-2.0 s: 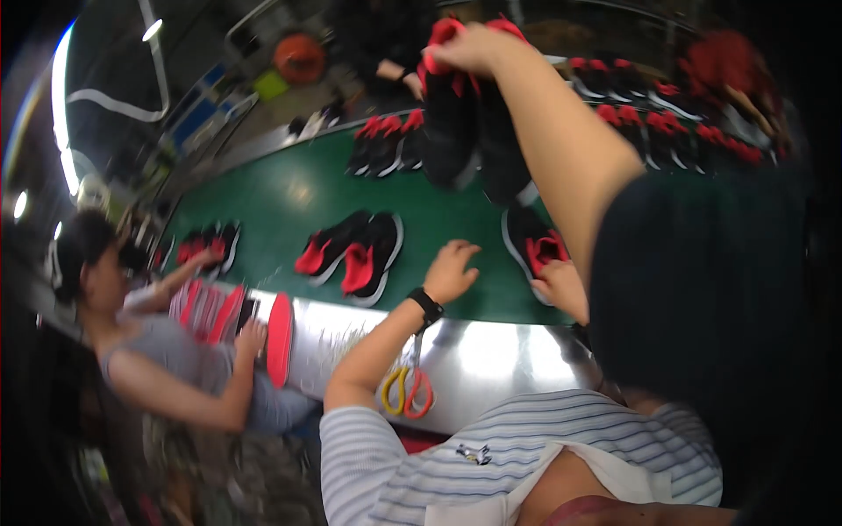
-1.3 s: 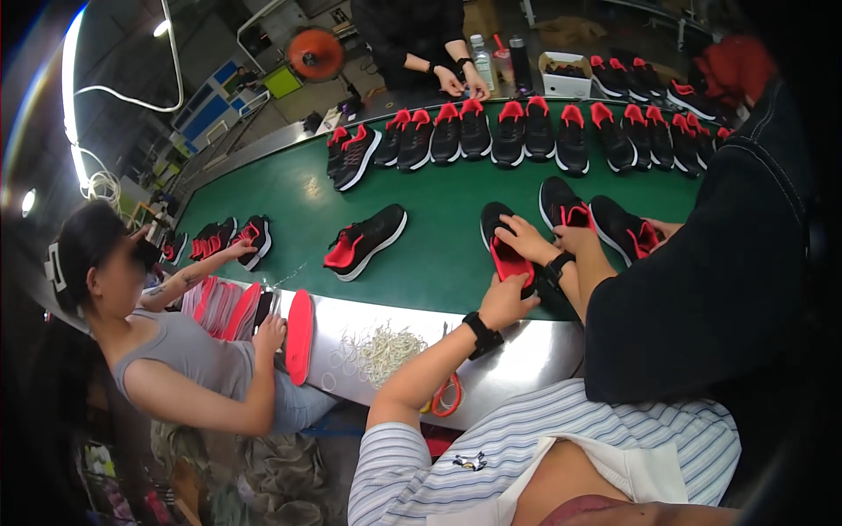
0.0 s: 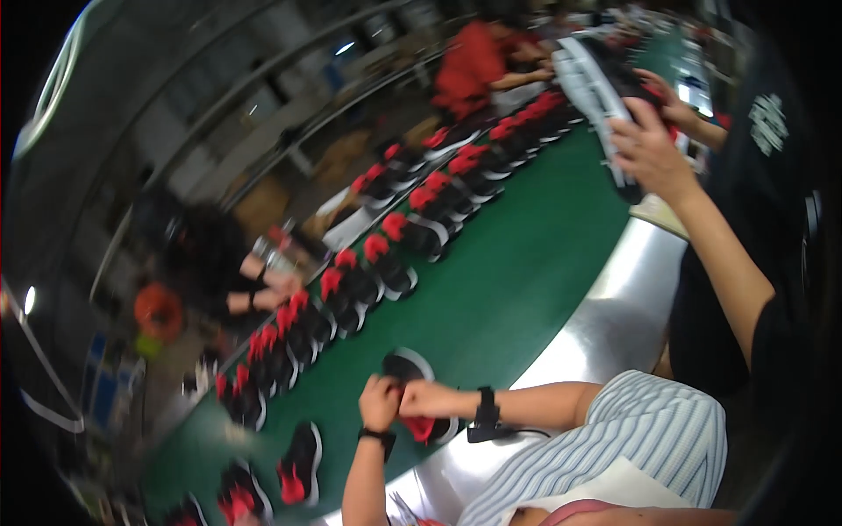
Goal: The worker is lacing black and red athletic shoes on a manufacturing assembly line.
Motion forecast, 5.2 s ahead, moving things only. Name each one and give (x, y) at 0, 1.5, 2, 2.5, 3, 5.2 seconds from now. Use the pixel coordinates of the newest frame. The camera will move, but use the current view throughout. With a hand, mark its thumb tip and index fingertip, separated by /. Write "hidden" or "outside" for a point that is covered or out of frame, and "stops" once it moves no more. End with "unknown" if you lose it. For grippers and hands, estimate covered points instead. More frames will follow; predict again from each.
black and red sneaker: (421, 398) (408, 403) (405, 404) (389, 373) stops
black and red sneaker: (300, 463) (300, 463) (300, 463) (293, 461) (321, 446) (344, 398)
left hand: (394, 391)/(395, 383) (382, 387)/(382, 379) (389, 403)/(385, 393) (310, 470)/(294, 462) (359, 452)/(356, 447) (275, 523)/(258, 517)
right hand: (404, 414)/(409, 413) (413, 392)/(414, 393) (411, 426)/(410, 423) (419, 393)/(402, 385) (353, 447)/(336, 440) (391, 454)/(378, 451)

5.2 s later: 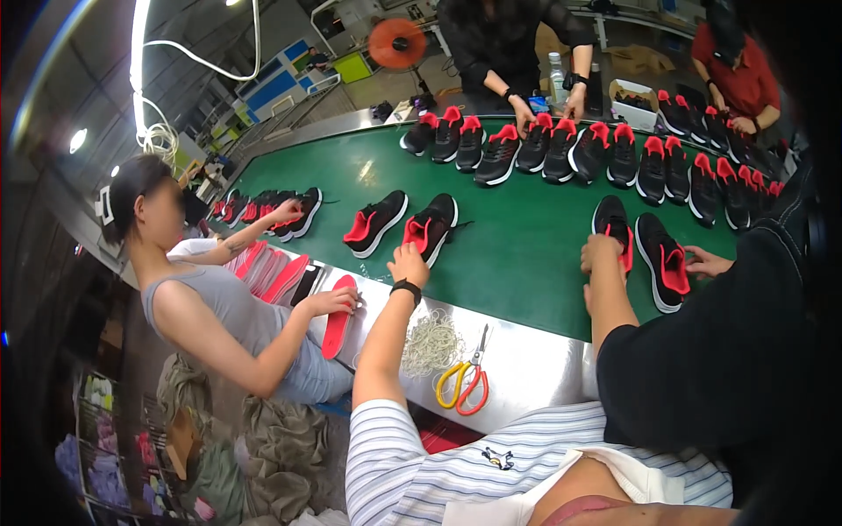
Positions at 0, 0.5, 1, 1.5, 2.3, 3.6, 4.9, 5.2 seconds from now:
black and red sneaker: (430, 230) (521, 252) (554, 282) (550, 275) (552, 269) (565, 236) (577, 247) (577, 247)
black and red sneaker: (376, 224) (376, 224) (376, 224) (376, 224) (393, 219) hidden (541, 267) (541, 267)
left hand: (421, 266)/(412, 248) (539, 284)/(535, 276) (537, 256)/(540, 255) (545, 252)/(548, 249) (392, 249)/(385, 236) (495, 238)/(493, 234) (422, 251)/(418, 235) (453, 270)/(452, 265)
right hand: (589, 310)/(583, 297) (554, 272)/(559, 249) (565, 257)/(564, 258) (554, 302)/(557, 302) (548, 317)/(554, 308) (459, 116)/(460, 118) (517, 338)/(514, 341) (517, 333)/(511, 337)

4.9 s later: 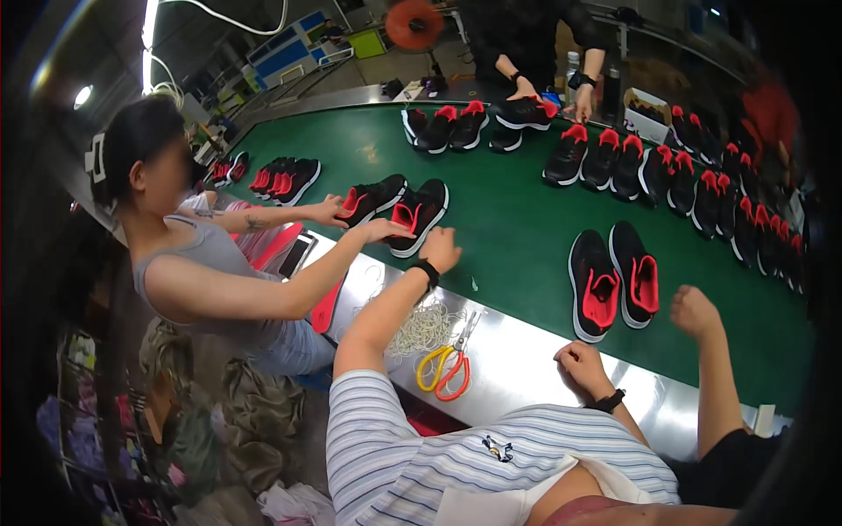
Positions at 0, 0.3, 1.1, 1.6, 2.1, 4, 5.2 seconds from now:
black and red sneaker: (418, 217) (418, 217) (418, 217) (418, 217) (418, 217) (480, 246) (465, 239)
left hand: (464, 253)/(459, 235) (497, 277)/(495, 272) (571, 343)/(572, 342) (562, 338)/(562, 337) (551, 336)/(554, 334) (480, 294)/(484, 288) (503, 257)/(510, 237)
right hand: (564, 355)/(560, 357) (563, 349)/(557, 353) (721, 447)/(722, 450) (701, 385)/(701, 391) (594, 371)/(593, 377) (497, 214)/(501, 207) (512, 267)/(512, 261)

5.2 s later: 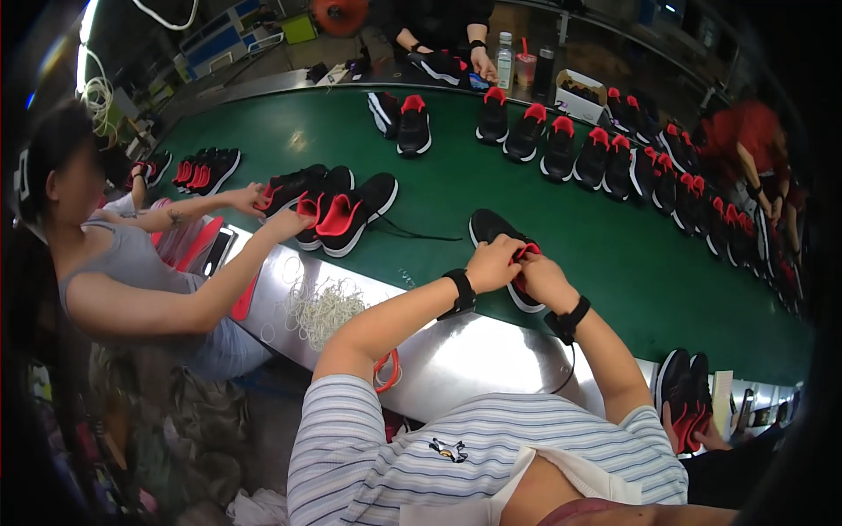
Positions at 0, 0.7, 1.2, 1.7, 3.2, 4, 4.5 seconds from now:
black and red sneaker: (507, 256) (515, 250) (521, 239) stops
black and red sneaker: (359, 213) (358, 210) (421, 231) (429, 228) (429, 236) (427, 234) (440, 244)
left hand: (516, 263)/(522, 241) (345, 238)/(338, 231) (441, 257)/(432, 254) (468, 277)/(467, 266) (448, 233)/(443, 242) (449, 229)/(441, 222) (455, 215)/(448, 207)
right hand: (522, 271)/(519, 264) (550, 286)/(551, 273) (460, 229)/(471, 212) (486, 164)/(490, 169) (471, 207)/(452, 221) (462, 221)/(438, 225) (465, 246)/(472, 244)

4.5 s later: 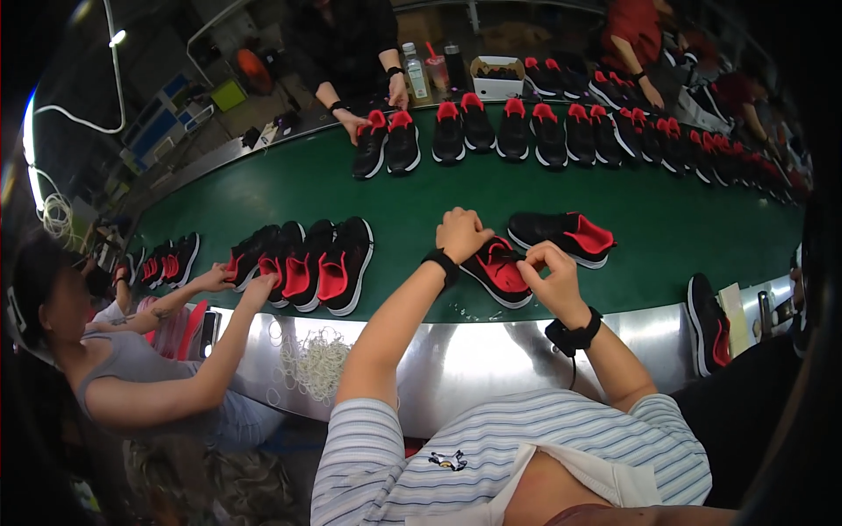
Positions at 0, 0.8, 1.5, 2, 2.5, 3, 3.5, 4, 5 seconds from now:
black and red sneaker: (493, 267) (481, 262) (495, 236) stops
black and red sneaker: (346, 264) (346, 264) (344, 265) (406, 271) (409, 275) (413, 274) (404, 262) (444, 226) (444, 226)
black and red sneaker: (308, 264) (308, 264) (308, 264) (308, 264) (308, 264) (308, 264) (308, 264) (320, 265) (364, 274)
left hand: (486, 234)/(475, 228) (491, 246)/(494, 237) (343, 303)/(333, 291) (426, 315)/(427, 297) (407, 259)/(406, 255) (396, 243)/(396, 238) (402, 299)/(411, 279) (346, 294)/(341, 290) (383, 324)/(386, 306)
right hand: (521, 261)/(527, 257) (493, 278)/(491, 274) (489, 265)/(487, 246) (391, 256)/(387, 236) (423, 271)/(426, 270) (426, 282)/(427, 281) (425, 301)/(424, 288) (394, 252)/(389, 233) (360, 270)/(365, 253)

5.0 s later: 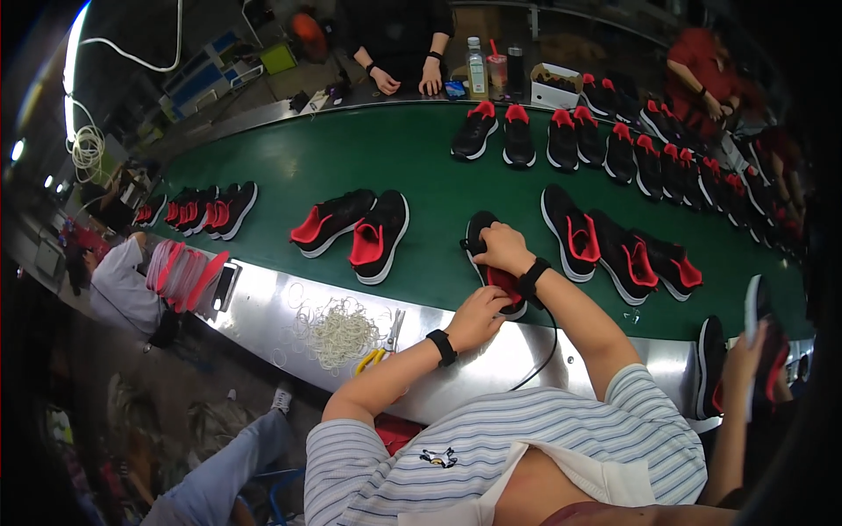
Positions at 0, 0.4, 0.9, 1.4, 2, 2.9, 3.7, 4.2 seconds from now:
black and red sneaker: (380, 237) (380, 237) (380, 237) (380, 237) (419, 237) (445, 258) (441, 251) (455, 220)
black and red sneaker: (331, 221) (331, 221) (331, 221) (331, 221) (331, 221) (331, 221) (334, 221) (401, 229)
left hand: (500, 318)/(508, 300) (477, 250)/(476, 248) (497, 245)/(487, 235) (464, 269)/(468, 249) (449, 283)/(443, 272) (458, 262)/(457, 248) (355, 239)/(350, 221) (424, 274)/(416, 264)
right hand: (478, 257)/(484, 240) (518, 254)/(524, 235) (504, 291)/(506, 287) (512, 285)/(507, 273) (476, 235)/(486, 230) (461, 281)/(456, 277) (450, 300)/(453, 283) (422, 244)/(423, 212)

